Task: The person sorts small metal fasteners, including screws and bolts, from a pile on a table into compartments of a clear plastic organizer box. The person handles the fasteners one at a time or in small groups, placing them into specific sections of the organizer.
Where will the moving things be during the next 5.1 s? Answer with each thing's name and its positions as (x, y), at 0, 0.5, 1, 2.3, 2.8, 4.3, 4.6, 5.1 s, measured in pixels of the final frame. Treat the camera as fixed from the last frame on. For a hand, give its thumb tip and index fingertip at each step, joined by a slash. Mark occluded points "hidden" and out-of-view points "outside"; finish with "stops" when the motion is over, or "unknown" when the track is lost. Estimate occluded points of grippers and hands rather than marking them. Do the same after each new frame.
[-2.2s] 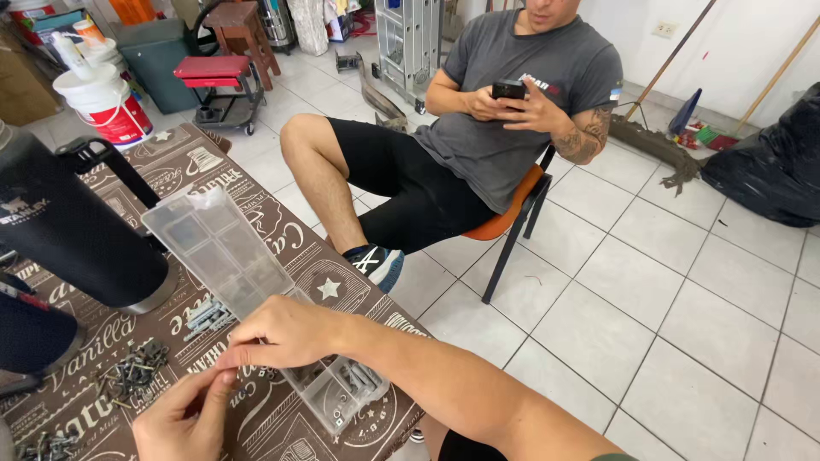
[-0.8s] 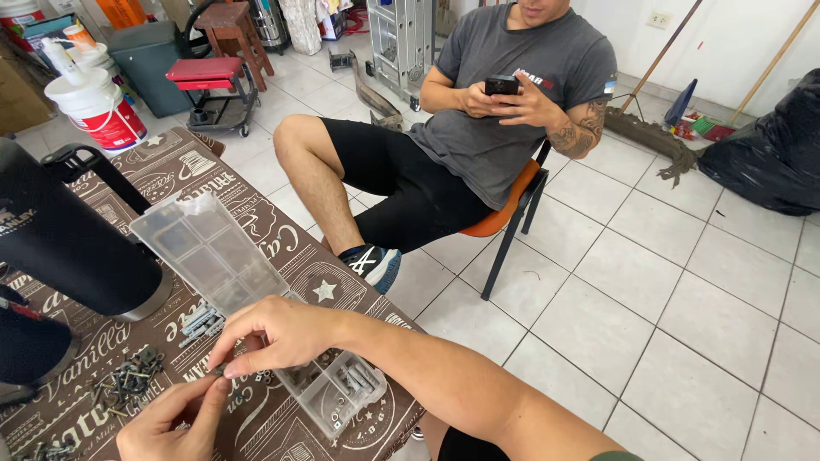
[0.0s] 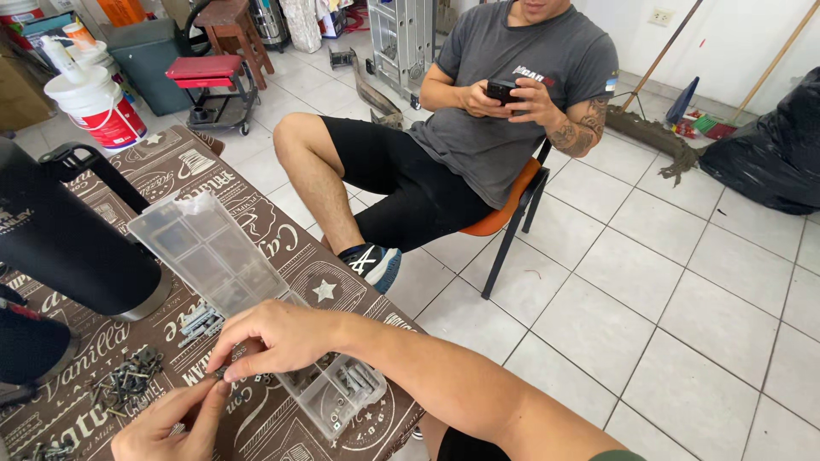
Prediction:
left hand: (225, 382)/(219, 378) (227, 379)/(223, 384) (230, 379)/(224, 379) (224, 380)/(220, 378) (224, 381)/(219, 377) (225, 376)/(225, 381) (223, 387)/(220, 383) (195, 382)/(201, 378)
right hand: (228, 379)/(211, 372) (219, 379)/(228, 376) (222, 380)/(222, 379) (232, 391)/(207, 365) (236, 392)/(207, 368) (232, 383)/(215, 378) (230, 384)/(215, 381) (281, 328)/(270, 331)

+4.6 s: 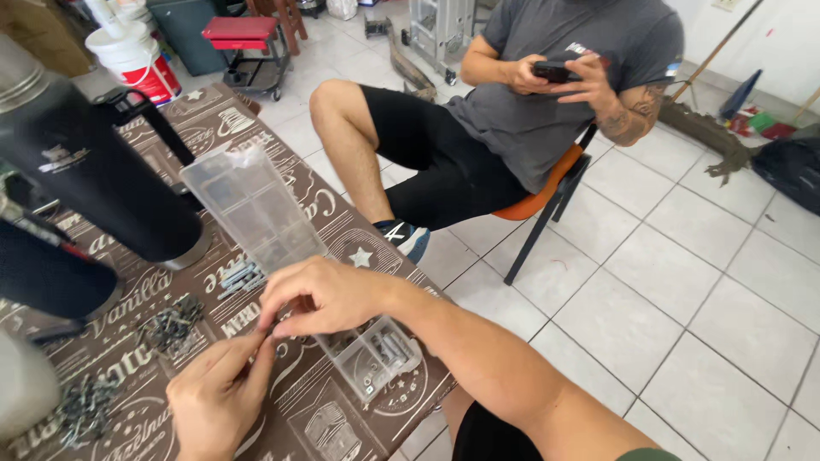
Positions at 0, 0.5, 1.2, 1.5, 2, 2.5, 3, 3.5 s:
left hand: (267, 336)/(264, 332) (241, 328)/(247, 326) (170, 346)/(171, 326) (164, 352)/(169, 340) (168, 357)/(174, 347) (174, 342)/(171, 338) (232, 334)/(234, 324) (213, 326)/(203, 314)
right hand: (276, 334)/(262, 329) (326, 285)/(315, 288) (294, 279)/(284, 275) (286, 297)/(278, 294) (285, 302)/(277, 301) (282, 308)/(274, 309) (274, 321)/(265, 316) (298, 307)/(273, 300)

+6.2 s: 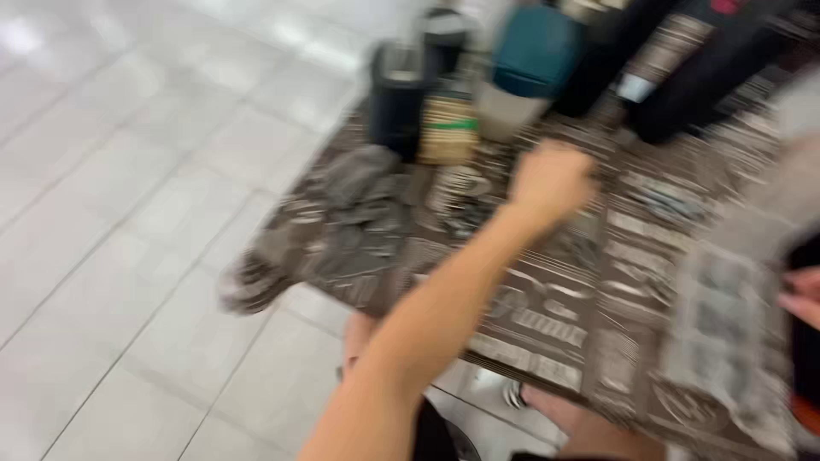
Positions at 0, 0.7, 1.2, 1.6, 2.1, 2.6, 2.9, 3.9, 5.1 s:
small dark screw: hidden hidden hidden hidden hidden hidden (539, 176) hidden (584, 172)
left hand: (592, 191)/(587, 187) (402, 140)/(402, 135) (402, 148)/(404, 132) (390, 148)/(398, 123) (370, 141)/(363, 131) (394, 126)/(392, 126) (514, 172)/(518, 170) (420, 119)/(419, 117) (399, 149)/(396, 136)

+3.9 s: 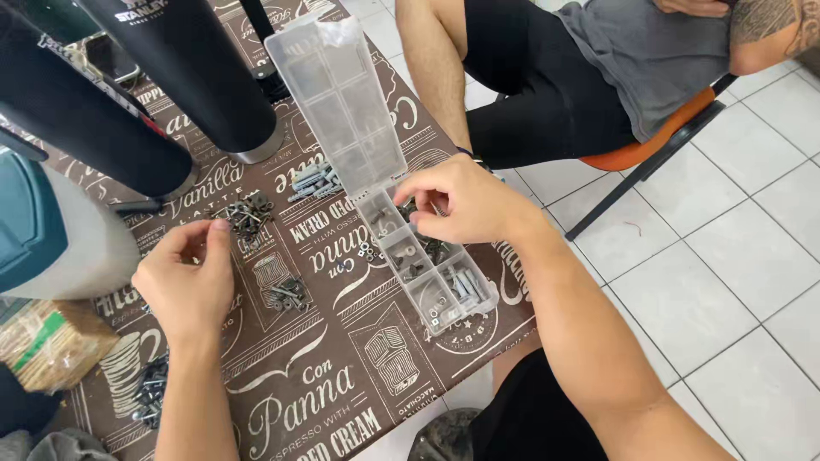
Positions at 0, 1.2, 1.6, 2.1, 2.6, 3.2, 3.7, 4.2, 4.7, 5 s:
left hand: (218, 226)/(216, 225) (246, 242)/(238, 231) (246, 243)/(242, 235) (227, 232)/(227, 229) (253, 242)/(253, 239) (322, 240)/(317, 221) (333, 240)/(330, 213) (236, 221)/(232, 209) (230, 223)/(227, 213) (283, 215)/(281, 204)
right hand: (417, 217)/(397, 207) (389, 204)/(385, 212) (387, 205)/(383, 212) (388, 205)/(385, 212) (386, 208)/(378, 214) (365, 236)/(364, 232) (373, 236)/(365, 225) (410, 221)/(396, 203) (398, 208)/(388, 194) (390, 200)/(383, 186)

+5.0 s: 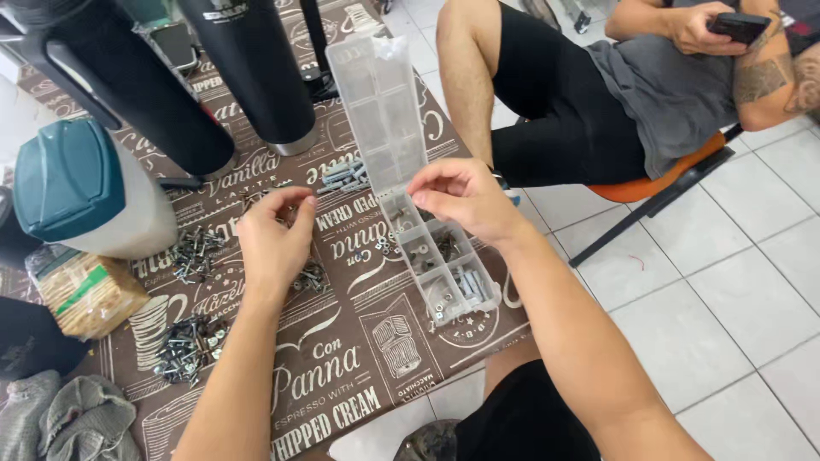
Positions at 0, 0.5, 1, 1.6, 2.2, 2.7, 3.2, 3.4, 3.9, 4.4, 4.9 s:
silver screw: hidden (437, 164) (420, 199) hidden hidden hidden hidden hidden hidden hidden hidden
gray plastic wall plug: hidden hidden hidden hidden hidden hidden (330, 181) (347, 193) (401, 228) (480, 279) (477, 287)
left hand: (312, 204)/(312, 194) (323, 196)/(322, 180) (415, 219)/(410, 192) (343, 189)/(347, 188) (321, 174)/(319, 168) (331, 177)/(324, 156) (328, 193)/(322, 179) (329, 191)/(322, 186) (422, 215)/(433, 214) (467, 266)/(477, 257) (468, 281)/(470, 274)
right hand: (413, 199)/(408, 186) (430, 169)/(424, 150) (415, 214)/(407, 181) (455, 261)/(437, 241) (446, 211)/(440, 209) (450, 166)/(448, 169) (440, 170)/(440, 172) (440, 171)/(439, 173) (441, 165)/(435, 161) stops

